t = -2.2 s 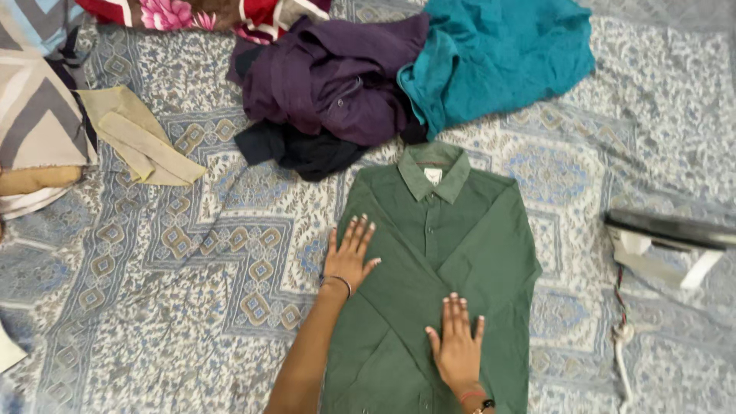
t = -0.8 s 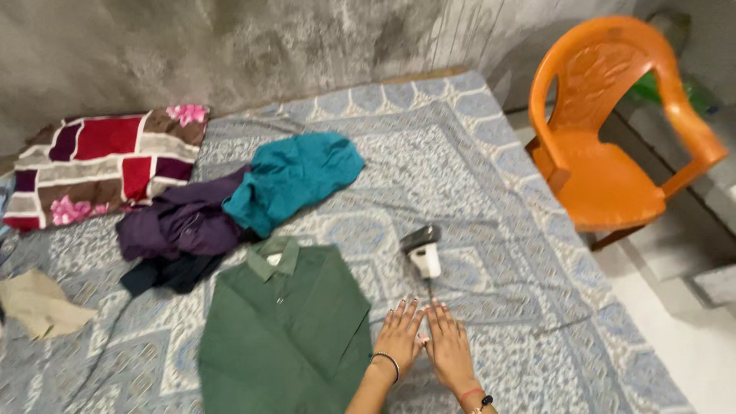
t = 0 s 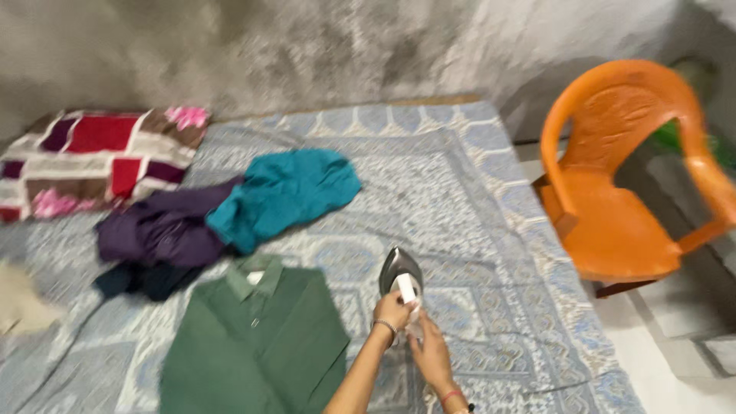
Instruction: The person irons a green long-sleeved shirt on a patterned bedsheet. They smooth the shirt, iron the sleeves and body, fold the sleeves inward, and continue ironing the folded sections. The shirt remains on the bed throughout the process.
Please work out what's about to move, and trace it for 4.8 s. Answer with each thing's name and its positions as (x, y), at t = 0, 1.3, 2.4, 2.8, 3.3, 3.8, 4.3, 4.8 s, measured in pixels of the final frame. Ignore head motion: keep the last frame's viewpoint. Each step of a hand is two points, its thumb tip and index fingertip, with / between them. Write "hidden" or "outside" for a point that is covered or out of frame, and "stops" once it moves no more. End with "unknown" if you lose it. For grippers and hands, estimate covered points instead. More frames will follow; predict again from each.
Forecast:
white and black clothes iron: (403, 282) (238, 401) (196, 319) (205, 339) (257, 395) (255, 349) (277, 298) (304, 326)
left hand: (414, 305)/(409, 299) (234, 393)/(231, 362) (185, 356)/(187, 330) (183, 358)/(188, 331) (183, 357)/(189, 330) (252, 311)/(241, 290) (255, 306)/(249, 285) (250, 310)/(243, 287)
right hand: (411, 335)/(422, 310) (253, 412)/(266, 390) (210, 323)/(226, 324) (221, 347)/(238, 348) outside/(291, 397) (271, 348)/(291, 347) (291, 303)/(307, 302) (319, 327)/(336, 331)

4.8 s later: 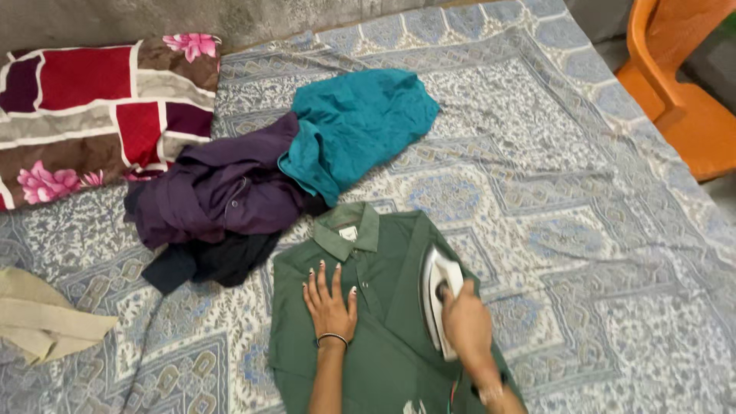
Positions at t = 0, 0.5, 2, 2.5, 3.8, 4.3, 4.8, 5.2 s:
white and black clothes iron: (443, 297) (430, 383) outside outside outside (574, 370) (643, 159) (577, 206)
left hand: (354, 290)/(339, 265) outside outside outside outside (584, 408)/(574, 390) (630, 209)/(642, 183) (548, 237)/(554, 224)
right hand: (448, 294)/(466, 295) (436, 374)/(452, 362) outside outside outside (592, 400)/(581, 379) (641, 212)/(642, 187) (581, 244)/(582, 219)

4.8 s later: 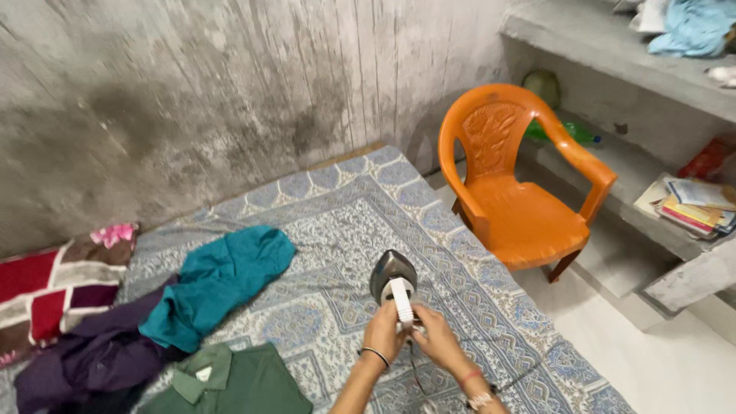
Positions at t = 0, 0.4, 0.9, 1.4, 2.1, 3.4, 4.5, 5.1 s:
green long-sleeved shirt: (236, 391) (236, 391) (236, 391) (236, 391) (236, 391) outside outside outside
white and black clothes iron: (396, 287) (399, 324) (398, 328) (398, 324) stops
left hand: (405, 328)/(402, 306) (394, 354)/(397, 341) (399, 358)/(396, 344) (401, 361)/(392, 337) (383, 392)/(377, 369) outside outside/(265, 412) outside
right hand: (410, 330)/(408, 308) (407, 359)/(401, 336) (409, 360)/(409, 335) (407, 360)/(407, 333) (386, 396)/(392, 372) outside outside outside

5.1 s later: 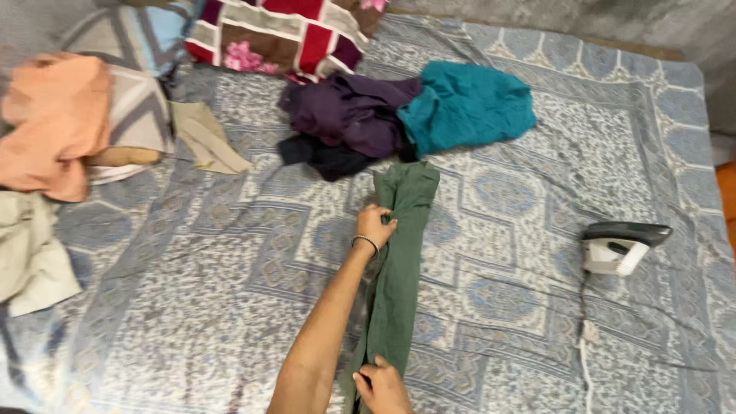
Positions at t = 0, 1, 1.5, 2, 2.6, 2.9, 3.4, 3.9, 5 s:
green long-sleeved shirt: (397, 282) (93, 233) (143, 208) (153, 196) (174, 223) (165, 237) (114, 234) (149, 233) (136, 196)
left hand: (395, 221)/(388, 212) (189, 226)/(184, 227) (191, 202)/(186, 192) (161, 155)/(154, 142) (151, 307)/(143, 322) (122, 367)/(110, 367) (189, 298)/(166, 290) (176, 294)/(177, 285) (116, 221)/(113, 211)
right hand: (355, 375)/(361, 376) (185, 280)/(204, 283) (231, 202)/(249, 188) (293, 180)/(304, 172) (257, 329)/(277, 333) (260, 364)/(276, 359) (228, 319)/(232, 288) (256, 318)/(266, 314) (291, 238)/(299, 236)

